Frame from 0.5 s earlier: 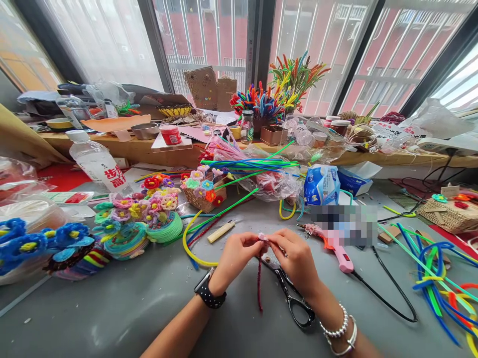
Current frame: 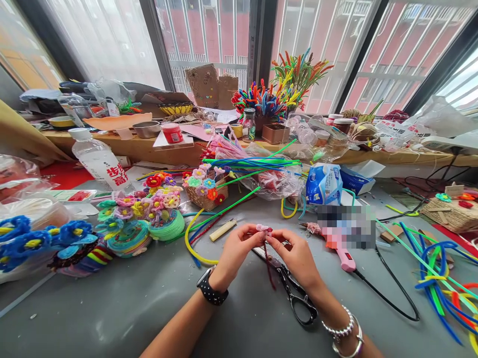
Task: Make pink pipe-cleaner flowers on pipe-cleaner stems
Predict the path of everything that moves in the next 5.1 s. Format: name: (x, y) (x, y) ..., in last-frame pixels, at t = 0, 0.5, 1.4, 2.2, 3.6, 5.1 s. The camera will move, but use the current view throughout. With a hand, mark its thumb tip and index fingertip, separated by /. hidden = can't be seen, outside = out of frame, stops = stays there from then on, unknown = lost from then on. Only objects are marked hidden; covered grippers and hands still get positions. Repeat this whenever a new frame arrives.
left hand: (266, 234)/(265, 232) (272, 241)/(266, 242) (269, 241)/(271, 230) (269, 238)/(267, 239) (267, 237)/(264, 236) (268, 239)/(270, 235)
right hand: (270, 237)/(266, 238) (273, 238)/(273, 244) (278, 232)/(276, 234) (275, 237)/(269, 241) (274, 237)/(269, 231) (273, 242)/(267, 238)

